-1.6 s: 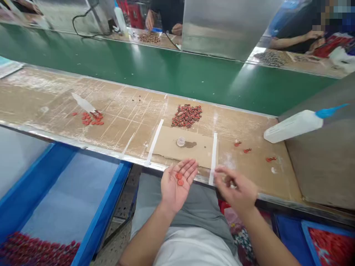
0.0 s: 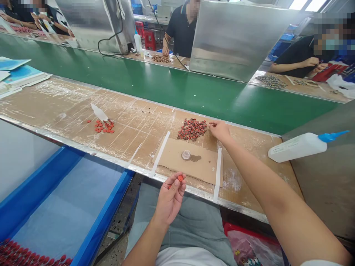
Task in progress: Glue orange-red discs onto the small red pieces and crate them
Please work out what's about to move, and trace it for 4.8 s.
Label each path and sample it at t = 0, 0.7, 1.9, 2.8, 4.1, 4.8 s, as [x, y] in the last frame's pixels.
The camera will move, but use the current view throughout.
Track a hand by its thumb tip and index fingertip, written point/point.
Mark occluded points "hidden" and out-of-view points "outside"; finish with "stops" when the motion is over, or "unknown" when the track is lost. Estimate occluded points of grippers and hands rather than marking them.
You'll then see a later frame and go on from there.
orange-red disc: [180, 178] [176, 177] [177, 178] [176, 178] stops
small red patterned piece: hidden [206, 124] [206, 149] [205, 151] [189, 152] [189, 154]
left hand: [179, 181]/[179, 174] [175, 179]/[175, 173] [175, 180]/[175, 174] [175, 181]/[174, 174] [171, 180]/[172, 174] [172, 181]/[172, 175]
right hand: [209, 125]/[209, 124] [204, 125]/[205, 126] [208, 151]/[206, 152] [205, 152]/[204, 148] [190, 155]/[187, 151] [188, 156]/[186, 151]

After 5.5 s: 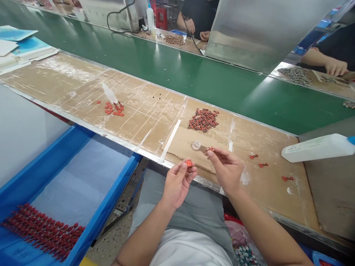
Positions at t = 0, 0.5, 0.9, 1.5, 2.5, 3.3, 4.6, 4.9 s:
orange-red disc: [189, 163] [193, 167] [192, 168] [191, 168] [193, 170] [196, 170] [205, 173] [204, 174]
small red patterned piece: [209, 149] [203, 167] [200, 168] [197, 168] [199, 172] [204, 172] [215, 173] [214, 173]
orange-red disc: hidden hidden hidden hidden hidden [180, 179] [186, 183] [188, 183]
left hand: [186, 163]/[189, 160] [190, 167]/[195, 164] [189, 168]/[194, 164] [187, 168]/[192, 165] [192, 172]/[195, 166] [196, 174]/[196, 170] [207, 179]/[205, 175] [206, 181]/[204, 177]
right hand: [209, 154]/[211, 148] [204, 172]/[206, 165] [202, 173]/[203, 167] [200, 173]/[199, 167] [200, 175]/[201, 171] [202, 175]/[205, 171] [209, 175]/[215, 170] [208, 176]/[212, 171]

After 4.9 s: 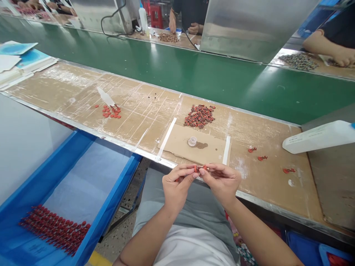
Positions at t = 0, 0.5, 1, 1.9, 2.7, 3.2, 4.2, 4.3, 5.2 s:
orange-red disc: [196, 169] [203, 169] [265, 166] stops
small red patterned piece: [203, 168] [211, 167] [273, 168] [269, 164] stops
orange-red disc: [179, 178] [182, 177] [187, 177] [195, 176] [202, 178] [200, 176] [112, 212] [111, 214] [119, 185]
left hand: [198, 176]/[195, 172] [200, 175]/[196, 167] [194, 166]/[194, 162] [191, 161]/[207, 161] [201, 177]/[206, 173] [198, 178]/[201, 172] [114, 200]/[117, 201] [112, 203]/[114, 204] [113, 173]/[126, 166]
right hand: [200, 171]/[204, 166] [210, 170]/[214, 166] [269, 168]/[280, 163] [209, 191]/[210, 177] [205, 181]/[207, 175] [205, 179]/[206, 174] [125, 122]/[125, 122] [121, 119]/[121, 119] [125, 189]/[120, 185]

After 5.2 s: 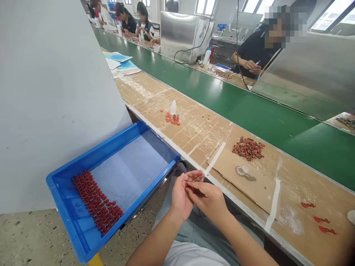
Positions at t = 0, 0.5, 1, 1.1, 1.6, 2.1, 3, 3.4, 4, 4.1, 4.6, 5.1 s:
orange-red disc: [187, 185] [214, 191] [229, 191] [232, 190] [235, 194] [234, 194] [238, 195] [236, 195] stops
small red patterned piece: hidden hidden hidden hidden hidden hidden [259, 164] [257, 165] [263, 167] [261, 168] [254, 169] [253, 170]
left hand: [185, 174]/[198, 172] [212, 192]/[216, 186] [229, 192]/[228, 186] [231, 191]/[231, 185] [236, 198]/[233, 190] [233, 196]/[232, 189] [236, 197]/[235, 191] [236, 198]/[234, 192] stops
right hand: [190, 191]/[187, 186] [218, 194]/[221, 190] [243, 201]/[241, 196] [258, 199]/[258, 195] [259, 163]/[259, 161] [258, 162]/[259, 160] [258, 164]/[259, 163] [258, 168]/[257, 165] [264, 169]/[262, 165] [264, 171]/[262, 166] [254, 172]/[251, 168] [253, 173]/[251, 169]

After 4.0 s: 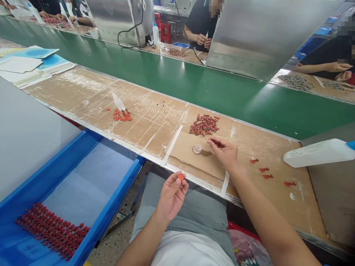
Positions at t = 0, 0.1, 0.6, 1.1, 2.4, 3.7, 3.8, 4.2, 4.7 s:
orange-red disc: [181, 177] [180, 176] [179, 177] [179, 177] [186, 178] stops
small red patterned piece: [210, 140] [206, 142] [202, 145] [201, 146] [195, 177] stops
left hand: [179, 179]/[179, 173] [178, 179]/[178, 172] [177, 180]/[177, 174] [177, 180]/[177, 174] [185, 179]/[188, 172] [188, 182]/[187, 173] [189, 184]/[188, 174] [192, 184]/[191, 174] [190, 183]/[187, 179]
right hand: [210, 142]/[210, 138] [208, 144]/[208, 139] [201, 148]/[199, 144] [200, 148]/[199, 146] [196, 184]/[200, 177] [194, 183]/[197, 178] [194, 183]/[198, 179] [195, 183]/[201, 181] [192, 182]/[198, 181]

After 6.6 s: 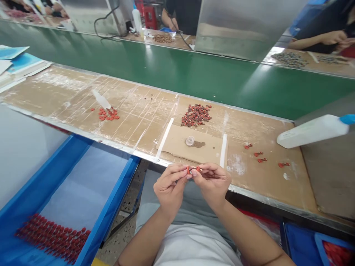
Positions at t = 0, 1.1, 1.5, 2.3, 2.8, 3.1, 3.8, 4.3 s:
orange-red disc: [188, 170] [229, 163] [241, 152] hidden hidden hidden hidden hidden
small red patterned piece: [196, 168] [238, 163] [247, 154] hidden hidden hidden hidden hidden
left hand: [189, 176]/[188, 173] [228, 170]/[231, 164] [224, 169]/[226, 157] unknown
right hand: [191, 171]/[198, 167] [232, 166]/[238, 164] [243, 153]/[251, 148] [281, 165]/[304, 155] [271, 163]/[277, 153] [262, 163]/[275, 151] [256, 157]/[265, 149] [254, 151]/[260, 145]

